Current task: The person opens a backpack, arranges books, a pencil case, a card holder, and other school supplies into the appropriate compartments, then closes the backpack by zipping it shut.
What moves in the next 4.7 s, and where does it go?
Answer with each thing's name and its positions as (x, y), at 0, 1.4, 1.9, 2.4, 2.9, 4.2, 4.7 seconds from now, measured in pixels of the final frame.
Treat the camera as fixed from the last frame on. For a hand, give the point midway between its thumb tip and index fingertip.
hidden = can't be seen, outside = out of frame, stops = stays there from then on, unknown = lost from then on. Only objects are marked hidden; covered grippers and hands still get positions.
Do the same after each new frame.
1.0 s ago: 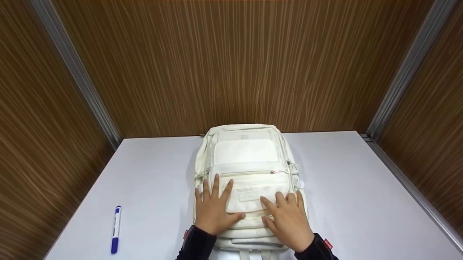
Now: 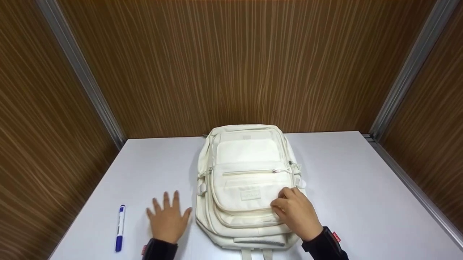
blue and white marker: (120, 228) (139, 212) (172, 204) (211, 210) (231, 204) hidden hidden
left hand: (187, 198) (140, 218) (170, 211) (208, 213) (230, 206) unknown
right hand: (276, 205) (276, 196) (276, 191) (277, 188) stops

